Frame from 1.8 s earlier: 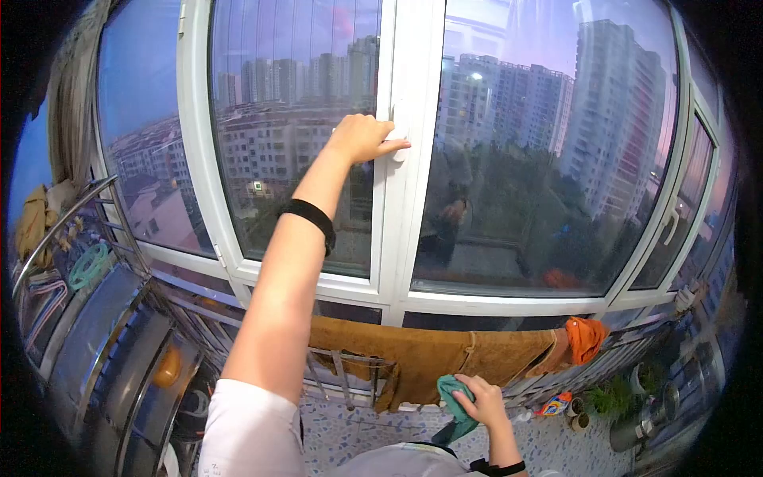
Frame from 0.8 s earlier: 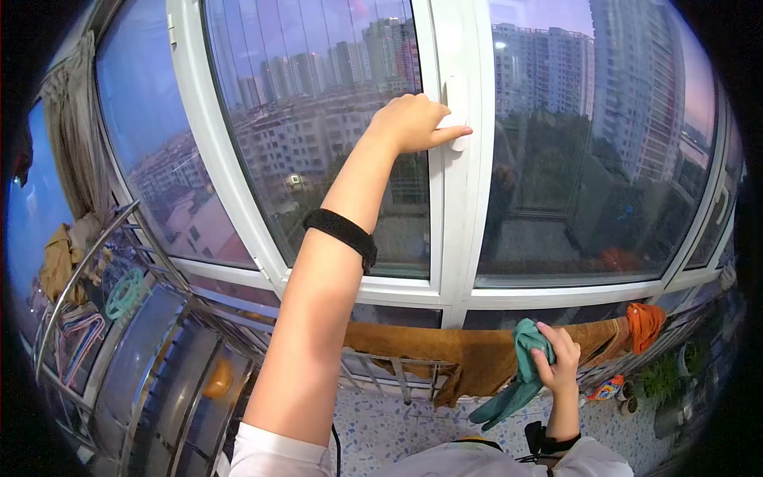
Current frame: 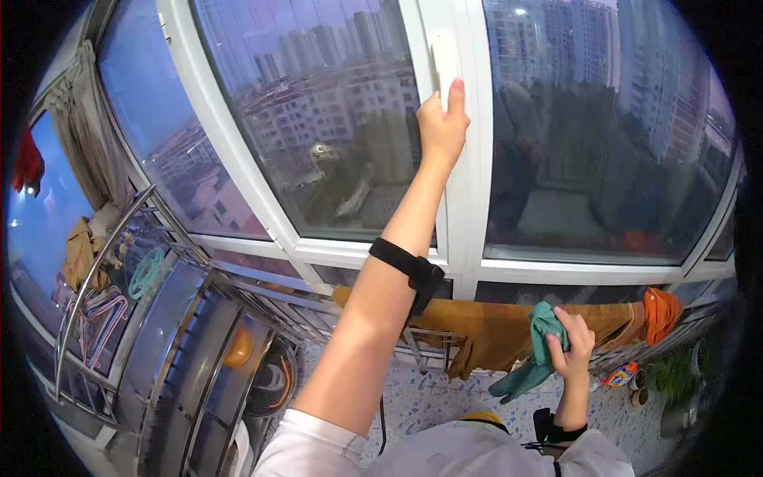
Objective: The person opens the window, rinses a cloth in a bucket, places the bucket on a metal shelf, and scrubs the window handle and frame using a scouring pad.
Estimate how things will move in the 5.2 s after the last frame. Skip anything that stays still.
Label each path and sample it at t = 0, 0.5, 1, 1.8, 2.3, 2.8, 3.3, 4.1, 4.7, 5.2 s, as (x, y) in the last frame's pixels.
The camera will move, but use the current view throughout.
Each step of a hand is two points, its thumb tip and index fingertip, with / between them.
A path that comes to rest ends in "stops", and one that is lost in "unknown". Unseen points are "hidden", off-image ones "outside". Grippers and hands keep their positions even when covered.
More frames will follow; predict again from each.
white window handle: (448, 93) (448, 94) (447, 92) (450, 123) (450, 123) (450, 123) hidden hidden hidden hidden
green cloth: (539, 351) (555, 360) (573, 403) (632, 473) (637, 459) (587, 446) (473, 454) (498, 437) (494, 446) (475, 443)
left hand: (464, 82)/(462, 108) (457, 77)/(459, 103) (453, 76)/(455, 102) (430, 127)/(409, 128) (397, 419)/(383, 391) outside/(319, 463) (330, 467)/(304, 451) (436, 453)/(427, 436) (484, 474)/(469, 466) outside
right hand: (548, 332)/(558, 308) (561, 350)/(572, 327) (581, 390)/(595, 369) (648, 455)/(660, 445) (651, 438)/(658, 425) (599, 421)/(605, 405) (507, 429)/(500, 418) (520, 425)/(505, 426) (509, 444)/(502, 449) (492, 442)/(486, 445)

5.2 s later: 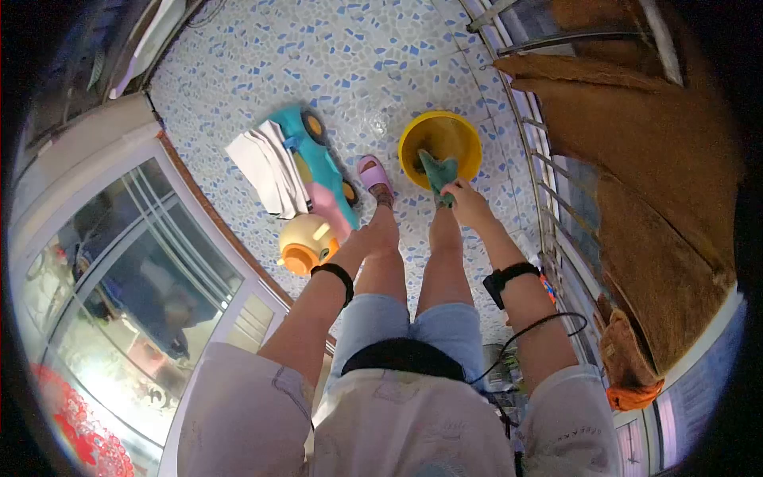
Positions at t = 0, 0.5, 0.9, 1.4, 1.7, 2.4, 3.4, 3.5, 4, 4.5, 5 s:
green cloth: (439, 173) (441, 152) (445, 142) stops
steel wool scouring pad: hidden hidden hidden hidden hidden hidden (440, 156) (442, 157) (459, 167) (461, 182) (470, 218)
left hand: (393, 250)/(387, 226) (402, 260)/(406, 253) (407, 261)/(414, 261) (408, 263)/(414, 264) (411, 261)/(415, 262) (413, 258)/(419, 258) (410, 252)/(410, 256) (410, 252)/(409, 256) (390, 254)/(396, 252) (311, 221)/(315, 208) (222, 252)/(227, 232)
right hand: (454, 198)/(445, 190) (452, 149)/(448, 139) (423, 158)/(415, 150) (432, 157)/(437, 152) (423, 160)/(423, 148) (426, 169)/(433, 154) (427, 162)/(441, 147) (427, 163)/(440, 152) (441, 171)/(450, 157) (447, 189)/(452, 175) (449, 223)/(461, 203)

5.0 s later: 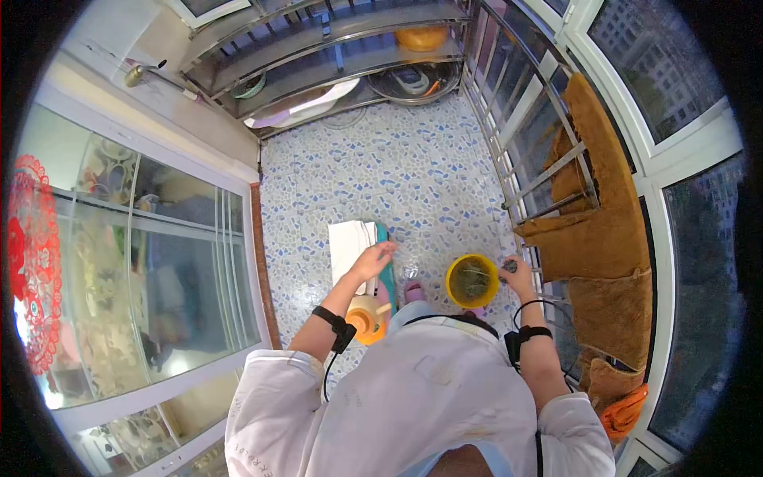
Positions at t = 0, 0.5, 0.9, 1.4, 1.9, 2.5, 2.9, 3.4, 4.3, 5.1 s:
steel wool scouring pad: (509, 266) (502, 254) (498, 233) (488, 211) (457, 181) (444, 169) hidden hidden hidden hidden
left hand: (390, 250)/(395, 244) (334, 263)/(337, 256) (312, 274)/(313, 268) (315, 265)/(316, 259) (328, 249)/(329, 241) (371, 182)/(371, 176) (330, 197)/(326, 188) (255, 211)/(238, 202) (272, 59)/(258, 46) (193, 112)/(179, 111)
right hand: (500, 268)/(506, 259) (492, 261)/(499, 248) (485, 244)/(495, 227) (476, 220)/(492, 200) (445, 187)/(458, 167) (439, 167)/(446, 158) (428, 116)/(427, 114) (337, 31)/(335, 26) outside (254, 12)/(252, 12)

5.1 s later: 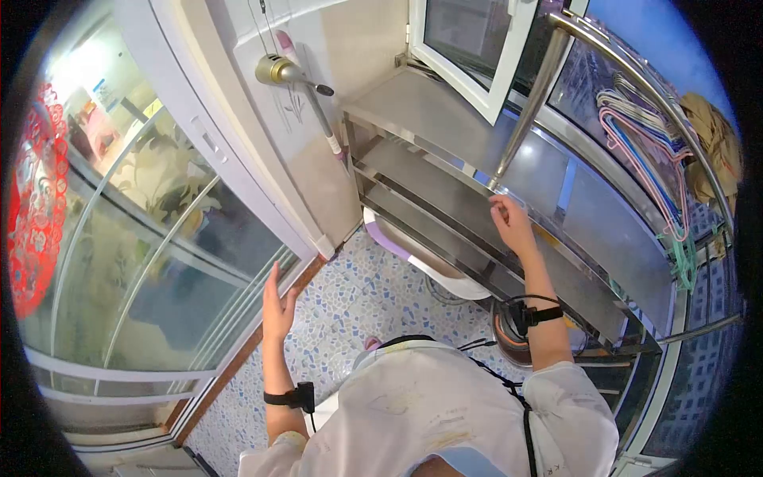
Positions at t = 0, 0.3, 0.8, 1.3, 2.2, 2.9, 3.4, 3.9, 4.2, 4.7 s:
white-framed casement window: (469, 42) (469, 42) (470, 29) (472, 30) (443, 20) (421, 14) (409, 9) (380, 14) (352, 21) (344, 24)
metal crank handle with black knob: (303, 80) (303, 80) (303, 80) (300, 83) (301, 83) (286, 81) (272, 79) (280, 94) stops
left hand: (295, 288)/(279, 262) (296, 235)/(287, 209) (339, 99)/(343, 80) (342, 93)/(337, 89) (334, 89)/(341, 82) (317, 24)/(324, 13) (272, 93)/(268, 95) (293, 118)/(291, 114) (309, 89)/(306, 80) (315, 24)/(318, 22)
right hand: (494, 208)/(493, 200) (466, 162)/(468, 151) (481, 93)/(504, 88) (496, 89)/(518, 88) (460, 80)/(467, 84) (417, 79)/(425, 81) (399, 76)/(408, 80) (363, 75)/(370, 77) (340, 74)/(346, 73) (330, 77)/(338, 74)

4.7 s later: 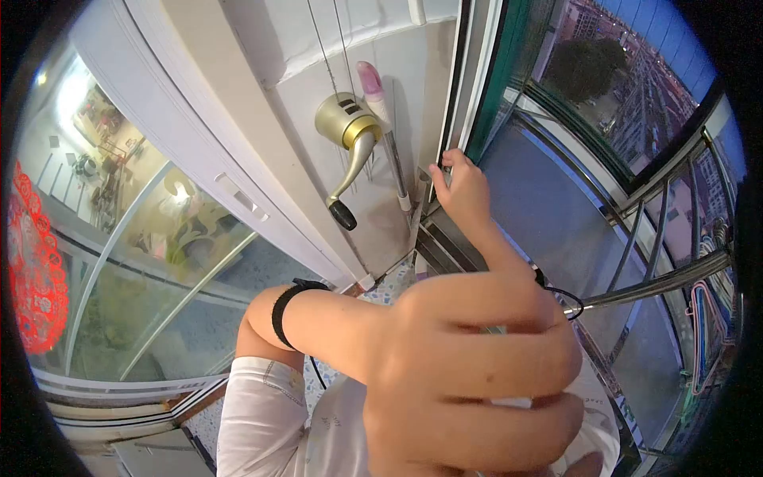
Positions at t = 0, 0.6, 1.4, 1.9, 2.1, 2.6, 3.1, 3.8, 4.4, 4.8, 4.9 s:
white-framed casement window: (475, 78) (478, 58) (500, 62) (500, 62) (500, 62) (500, 62) (500, 62) hidden hidden hidden hidden
left hand: (553, 424)/(563, 403) (563, 394)/(571, 386) (382, 269)/(382, 261) (466, 362)/(471, 362) (485, 433)/(492, 433) outside unknown
right hand: (435, 162)/(446, 156) (432, 165)/(444, 154) (477, 300)/(484, 292) (507, 447)/(509, 440) outside outside outside outside outside outside outside

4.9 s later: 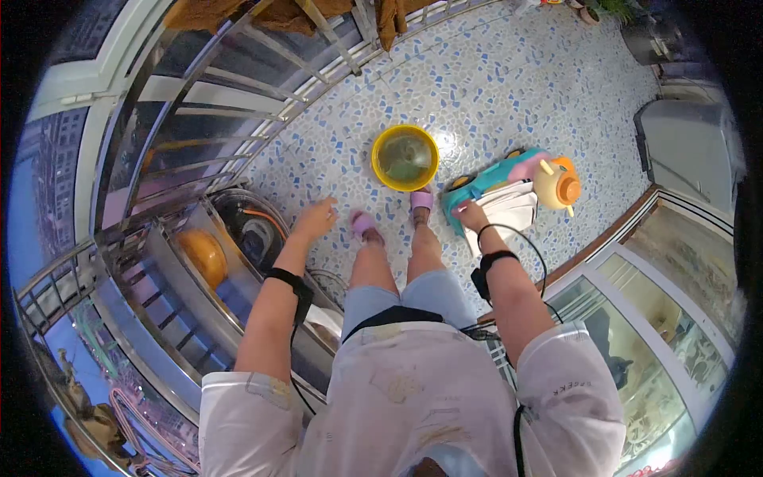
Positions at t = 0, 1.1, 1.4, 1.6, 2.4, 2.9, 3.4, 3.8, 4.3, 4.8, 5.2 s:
left hand: (336, 212)/(332, 199) (372, 161)/(365, 149) (379, 162)/(372, 158) (372, 148)/(376, 159) (369, 158)/(372, 160) (368, 160)/(368, 158) (367, 161)/(367, 160) (369, 160)/(369, 157) (371, 164)/(369, 162) (387, 155)/(384, 151) (399, 172)/(395, 162)
right hand: (448, 210)/(459, 203) (422, 176)/(436, 173) (429, 175)/(436, 176) (434, 160)/(436, 164) (440, 147)/(437, 150) (437, 142)/(434, 144) (434, 138)/(432, 139) (435, 139)/(434, 139) (425, 139)/(432, 127) (401, 150)/(403, 146) (400, 174)/(401, 168)

